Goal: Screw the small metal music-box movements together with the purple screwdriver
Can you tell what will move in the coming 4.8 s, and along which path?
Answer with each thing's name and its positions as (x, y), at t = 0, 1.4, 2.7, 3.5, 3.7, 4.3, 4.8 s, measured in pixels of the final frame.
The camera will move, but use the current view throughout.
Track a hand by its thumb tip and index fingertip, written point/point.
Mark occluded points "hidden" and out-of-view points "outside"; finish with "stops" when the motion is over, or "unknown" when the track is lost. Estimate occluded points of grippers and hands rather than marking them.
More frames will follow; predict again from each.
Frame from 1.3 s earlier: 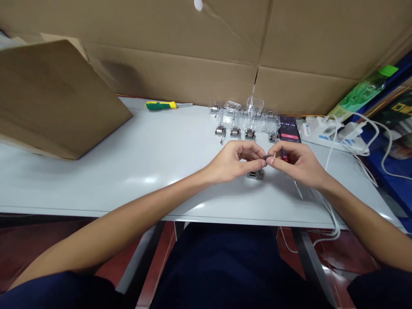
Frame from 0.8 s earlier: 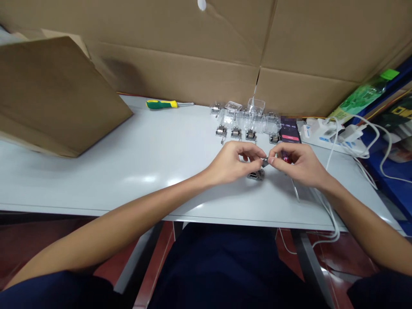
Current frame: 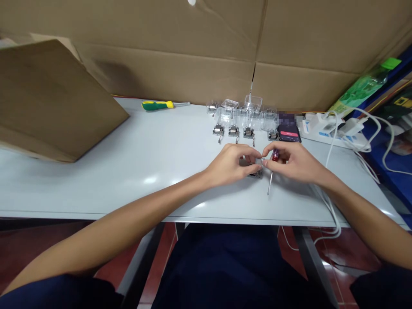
purple screwdriver: (274, 161) (275, 172) (275, 171) (289, 142) (289, 141) (284, 148) (291, 145)
metal music-box movement: (255, 174) (250, 173) (250, 176) (249, 176) (248, 176) (249, 177) (249, 180)
small metal comb plate: (263, 160) (259, 172) (256, 175) (253, 176) (253, 176) (253, 177) hidden
left hand: (260, 167)/(263, 161) (250, 176)/(264, 174) (253, 184)/(262, 178) (253, 186)/(257, 177) (253, 186)/(257, 176) (256, 191)/(257, 176) (261, 176)/(262, 174)
right hand: (266, 164)/(264, 161) (268, 176)/(266, 175) (265, 177)/(259, 171) (284, 148)/(281, 122) (285, 148)/(280, 126) (279, 157)/(282, 131) (284, 152)/(296, 126)

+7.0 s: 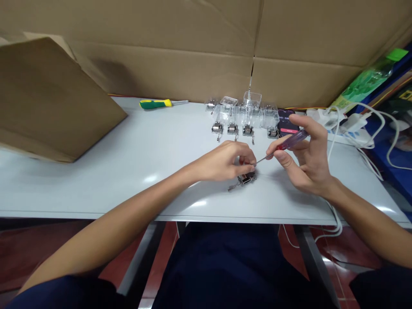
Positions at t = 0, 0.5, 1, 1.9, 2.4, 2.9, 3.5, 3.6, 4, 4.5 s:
purple screwdriver: (282, 147) (279, 145) (278, 145) (274, 150) (270, 153) (267, 156) (266, 162) stops
metal music-box movement: (247, 177) (247, 177) (247, 176) (247, 176) (247, 176) (248, 178) (251, 184) stops
left hand: (254, 168)/(257, 169) (251, 169)/(257, 174) (255, 170)/(254, 173) (249, 168)/(256, 172) (248, 172)/(255, 175) (250, 173)/(252, 178) (248, 186)/(253, 184) (247, 192)/(252, 185) (249, 192)/(249, 186) (254, 196)/(254, 178)
right hand: (274, 160)/(293, 120) (270, 161)/(298, 116) (271, 160)/(288, 122) (269, 162)/(278, 129) (269, 163)/(273, 134) (264, 167)/(267, 137) (264, 173)/(267, 146) (265, 171)/(266, 142) (267, 170)/(266, 144) (269, 169)/(266, 143)

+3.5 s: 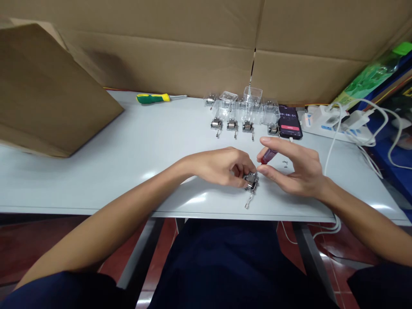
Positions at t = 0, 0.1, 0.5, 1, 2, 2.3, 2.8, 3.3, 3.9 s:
purple screwdriver: (265, 159) (265, 158) (265, 159) (267, 158) (274, 154) (276, 152) (278, 148) (273, 153) (273, 152)
metal music-box movement: (250, 181) (251, 181) (253, 183) (253, 181) (259, 178) (262, 178) (257, 176) (258, 173) (257, 172)
small metal comb plate: (252, 179) (253, 179) (255, 181) (255, 178) (261, 175) (264, 175) hidden hidden hidden
left hand: (247, 183)/(252, 181) (245, 189)/(251, 182) (248, 189)/(248, 183) (252, 193)/(253, 175) (253, 185)/(262, 174) (260, 194)/(264, 173) (254, 185)/(261, 177) (250, 178)/(263, 173) (248, 178)/(260, 171)
right hand: (263, 170)/(267, 142) (265, 169)/(266, 137) (267, 167)/(266, 140) (269, 166)/(266, 139) (269, 162)/(274, 137) (271, 158)/(277, 136) (276, 153)/(275, 130) (270, 161)/(273, 138) (272, 159)/(273, 135)

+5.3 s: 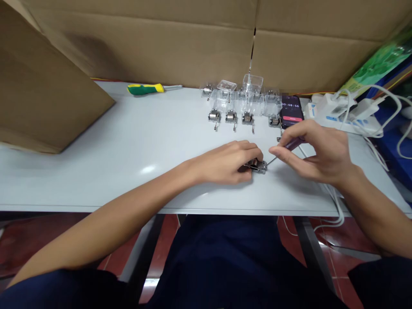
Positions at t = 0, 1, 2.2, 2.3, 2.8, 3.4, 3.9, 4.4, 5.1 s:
purple screwdriver: (285, 149) (288, 145) (293, 137) (294, 132) (281, 135) (278, 150) (275, 153) (274, 154) (280, 153)
metal music-box movement: (257, 166) (253, 163) (256, 160) (256, 160) (256, 162) (245, 159) (243, 159) stops
left hand: (247, 172)/(260, 165) (253, 169)/(250, 160) (245, 165)/(257, 157) (243, 163)/(259, 157) (242, 158)/(263, 160) (237, 158)/(256, 161) (233, 154)/(254, 160) (232, 156)/(252, 159) (243, 167)/(256, 165)
right hand: (274, 153)/(282, 147) (278, 151)/(282, 144) (282, 140)/(290, 134) (283, 133)/(292, 128) (272, 131)/(283, 130) (266, 152)/(273, 148) (269, 159)/(257, 159) (271, 159)/(261, 160) (273, 159)/(269, 164)

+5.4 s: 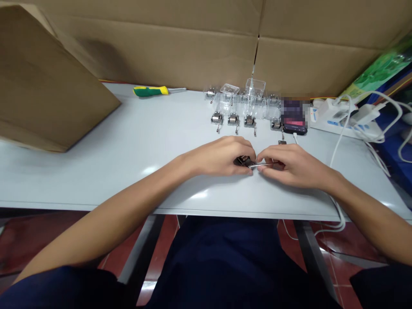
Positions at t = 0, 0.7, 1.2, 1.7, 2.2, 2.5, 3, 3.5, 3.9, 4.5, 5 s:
purple screwdriver: (274, 165) (288, 139) (316, 151) (316, 151) (301, 162) (299, 162) (296, 163) (290, 160) (290, 147) (283, 142) (281, 141)
left hand: (252, 172)/(256, 167) (250, 170)/(254, 166) (249, 169)/(255, 168) (249, 172)/(257, 167) (265, 176)/(269, 169) (263, 169)/(267, 172) (255, 165)/(262, 170) (248, 155)/(254, 161) (253, 155)/(254, 158) (253, 157)/(256, 163) (241, 155)/(259, 156)
right hand: (264, 169)/(260, 168) (286, 147)/(273, 142) (314, 154)/(300, 154) (310, 157)/(295, 157) (298, 168)/(278, 166) (297, 170)/(275, 168) (293, 169)/(270, 166) (286, 167)/(270, 162) (277, 155)/(290, 120) (273, 155)/(309, 103) (276, 151)/(300, 105)

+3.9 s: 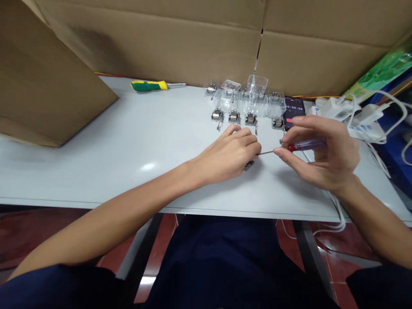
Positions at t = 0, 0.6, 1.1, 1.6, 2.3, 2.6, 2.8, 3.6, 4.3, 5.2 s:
purple screwdriver: (294, 147) (287, 141) (284, 140) (285, 142) (280, 146) (281, 146) (281, 146) (274, 149) (272, 152) (272, 163)
metal music-box movement: (248, 164) (248, 164) (244, 160) (249, 168) (248, 172) (248, 172) (248, 172) (248, 174) (248, 175) (251, 180)
small metal comb plate: hidden hidden hidden (251, 167) (250, 169) (251, 169) (251, 169) (249, 170) (249, 171) (252, 176)
left hand: (254, 153)/(255, 157) (254, 156)/(257, 162) (242, 154)/(260, 155) (244, 171)/(256, 165) (244, 168)/(255, 169) (243, 168)/(256, 170) (243, 168)/(258, 171) (247, 175)/(253, 175) (243, 176)/(251, 176) (245, 179)/(255, 182)
right hand: (279, 154)/(295, 118) (275, 155)/(317, 100) (279, 150)/(306, 102) (279, 155)/(301, 109) (275, 161)/(289, 122) (275, 161)/(287, 125) (275, 161)/(287, 127) (268, 164)/(283, 129) (273, 166)/(279, 128) (270, 175)/(280, 143)

